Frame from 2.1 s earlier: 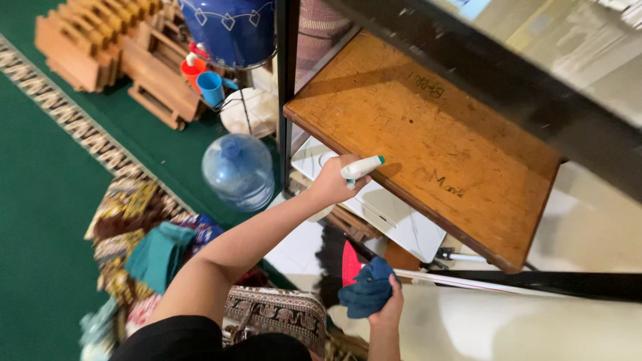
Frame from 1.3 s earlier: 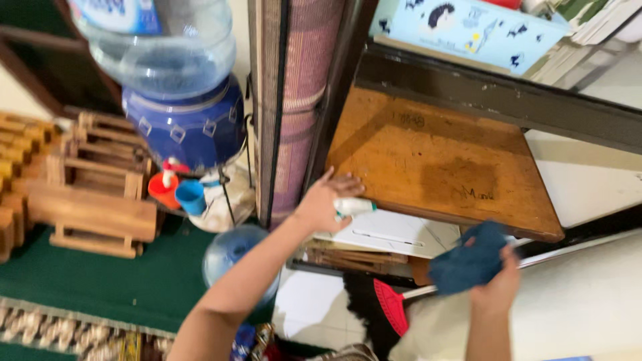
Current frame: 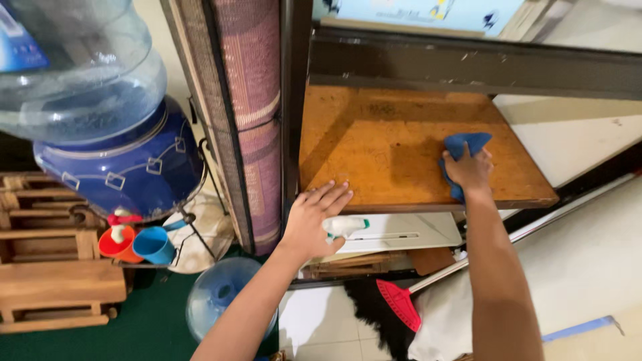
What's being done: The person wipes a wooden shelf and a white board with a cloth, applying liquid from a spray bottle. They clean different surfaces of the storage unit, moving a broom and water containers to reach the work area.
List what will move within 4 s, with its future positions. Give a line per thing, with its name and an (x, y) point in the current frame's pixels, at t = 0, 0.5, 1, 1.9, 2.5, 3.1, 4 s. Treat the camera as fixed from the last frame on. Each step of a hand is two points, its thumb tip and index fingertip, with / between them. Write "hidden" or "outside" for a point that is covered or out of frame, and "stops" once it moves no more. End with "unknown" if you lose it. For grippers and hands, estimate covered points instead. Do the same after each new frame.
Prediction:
clear spray bottle with white and green nozzle: (341, 228) (342, 227) (334, 253) (318, 245) (328, 241) (334, 239) (336, 238)
blue cleaning cloth: (463, 155) (374, 171) (444, 153) (360, 181) (373, 182) (514, 170) (494, 188)
left hand: (343, 237)/(350, 194) (343, 235)/(348, 194) (340, 251)/(344, 210) (323, 245)/(318, 200) (332, 244)/(342, 236) (336, 242)/(350, 229) (340, 241)/(341, 211)
right hand: (440, 149)/(462, 140) (364, 177)/(361, 151) (432, 146)/(443, 128) (350, 182)/(339, 163) (356, 181)/(365, 144) (506, 155)/(522, 141) (491, 192)/(501, 177)

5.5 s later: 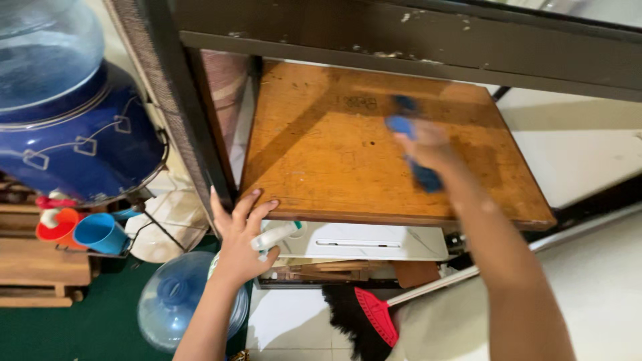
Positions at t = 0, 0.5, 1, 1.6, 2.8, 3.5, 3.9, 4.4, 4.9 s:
clear spray bottle with white and green nozzle: (269, 240) (275, 234) (273, 241) (272, 246) (263, 250) (270, 273) (290, 314) (286, 277) (272, 244)
blue cleaning cloth: (411, 140) (367, 173) (503, 203) (321, 170) (387, 207) (409, 262) (417, 245) (479, 193) (367, 149)
left hand: (275, 244)/(289, 233) (282, 242)/(287, 211) (281, 249)/(294, 234) (284, 255)/(283, 201) (271, 259)/(279, 205) (283, 269)/(264, 226) (302, 313)/(305, 289) (299, 275)/(275, 228) (284, 246)/(246, 200)
right hand: (400, 138)/(401, 135) (353, 189)/(356, 162) (490, 190)/(514, 174) (285, 177)/(281, 143) (377, 215)/(385, 193) (413, 252)/(417, 244) (423, 231)/(419, 230) (435, 199)/(429, 179) (332, 149)/(334, 117)

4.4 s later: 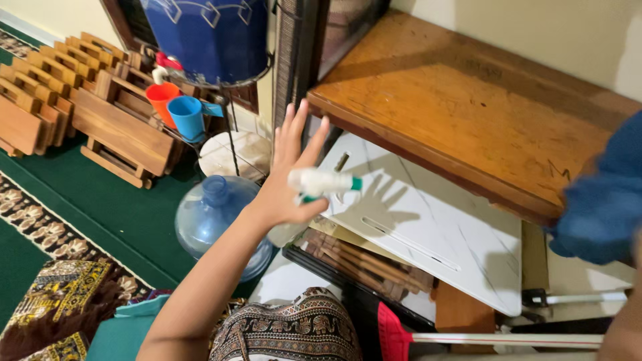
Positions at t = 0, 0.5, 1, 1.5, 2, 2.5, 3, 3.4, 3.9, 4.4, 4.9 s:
clear spray bottle with white and green nozzle: (313, 189) (314, 158) (326, 164) (332, 164) (334, 166) (333, 167) (332, 171) (329, 175) (268, 199) (210, 231) (202, 224)
blue cleaning cloth: (604, 206) (459, 125) (411, 73) outside outside (363, 10) outside outside outside (324, 32) (313, 103)
left hand: (327, 199)/(327, 124) (324, 172)/(311, 93) (330, 178)/(314, 101) (336, 182)/(321, 101) (337, 183)/(323, 102) (337, 184)/(322, 104) (334, 186)/(324, 108) (332, 189)/(329, 110) (280, 215)/(285, 138) (217, 245)/(242, 181) (209, 239)/(237, 181)
right hand: (531, 191)/(529, 173) (419, 107)/(435, 81) (392, 34)/(395, 42) outside outside outside outside outside outside (303, 44)/outside (282, 106)/(277, 84)

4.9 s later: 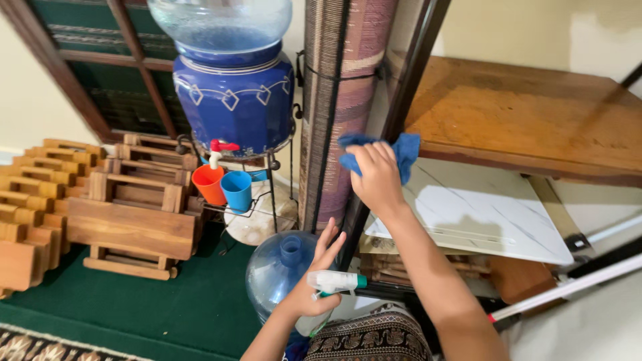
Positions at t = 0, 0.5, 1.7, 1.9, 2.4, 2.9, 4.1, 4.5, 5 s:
clear spray bottle with white and green nozzle: (329, 285) (367, 272) (453, 200) (465, 194) (464, 200) (462, 207) (457, 230) (470, 231) (439, 230)
blue cleaning cloth: (386, 153) (571, 178) (603, 182) (606, 176) (598, 165) (579, 183) (472, 327) (475, 333) (469, 332)
left hand: (336, 297)/(345, 237) (371, 296)/(394, 262) (421, 223)/(425, 173) (439, 211)/(437, 158) (437, 200)/(435, 148) (429, 210)/(429, 165) (440, 247)/(432, 238) (453, 250)/(447, 236) (426, 240)/(418, 232)
right hand: (357, 164)/(351, 149) (576, 168)/(602, 153) (602, 171)/(603, 157) (617, 164)/(601, 160) (604, 159)/(596, 154) (581, 173)/(580, 165) (483, 313)/(478, 307) (487, 318)/(482, 313) (481, 317)/(476, 312)

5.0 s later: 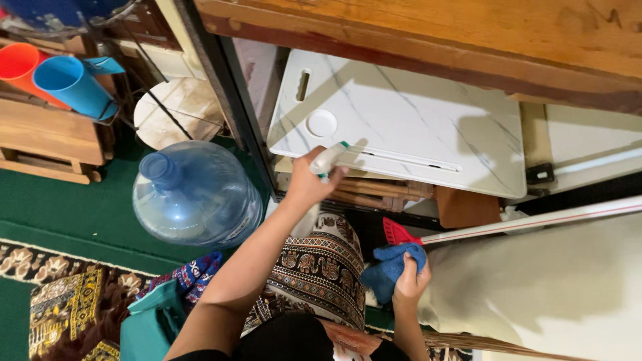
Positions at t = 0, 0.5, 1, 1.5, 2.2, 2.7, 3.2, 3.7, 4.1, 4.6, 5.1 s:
clear spray bottle with white and green nozzle: (323, 168) (284, 159) (287, 167) (375, 183) (443, 233) (382, 253) (379, 271) stops
blue cleaning cloth: (391, 269) (386, 269) (384, 271) (387, 272) (448, 262) (385, 263) (385, 270) (454, 197) (468, 150) (350, 122) (463, 157)
left hand: (345, 169)/(337, 158) (314, 153)/(302, 145) (319, 158)/(310, 148) (392, 190)/(384, 171) (423, 248)/(441, 218) (377, 215)/(380, 210) (384, 200)/(374, 194) (331, 118)/(334, 110) (328, 125)/(318, 101) (316, 119)/(304, 99) (321, 121)/(313, 102)
right hand: (409, 255)/(405, 249) (401, 254)/(398, 248) (399, 254)/(395, 249) (403, 260)/(400, 255) (438, 256)/(445, 229) (385, 265)/(391, 251) (380, 268)/(390, 243) (454, 183)/(470, 170) (444, 136)/(476, 123) (327, 112)/(333, 93) (459, 125)/(473, 121)

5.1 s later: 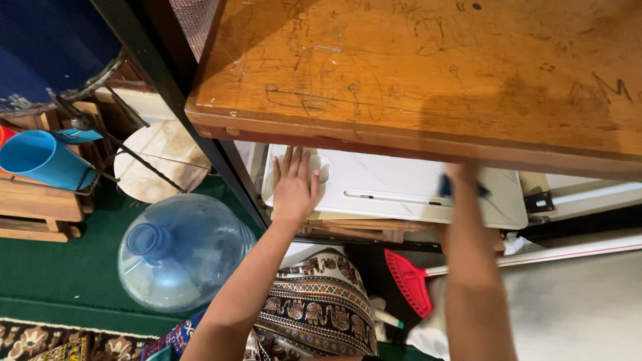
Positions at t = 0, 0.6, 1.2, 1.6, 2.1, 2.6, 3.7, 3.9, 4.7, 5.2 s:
blue cleaning cloth: (459, 187) (441, 196) (368, 166) (494, 183) (440, 179) (371, 176) (334, 205) (367, 215) (348, 184) (356, 187)
left hand: (315, 172)/(306, 153) (315, 172)/(306, 155) (316, 174)/(309, 156) (318, 170)/(311, 156) (314, 184)/(303, 159) (307, 198)/(295, 170) (304, 196)/(289, 167) (312, 197)/(295, 168) stops
right hand: (453, 156)/(466, 150) (446, 158)/(449, 147) (352, 158)/(358, 139) (479, 184)/(495, 171) (432, 182)/(440, 166) (354, 184)/(354, 164) (320, 221)/(313, 199) (363, 202)/(366, 192) (330, 171)/(328, 161) (345, 171)/(337, 172)

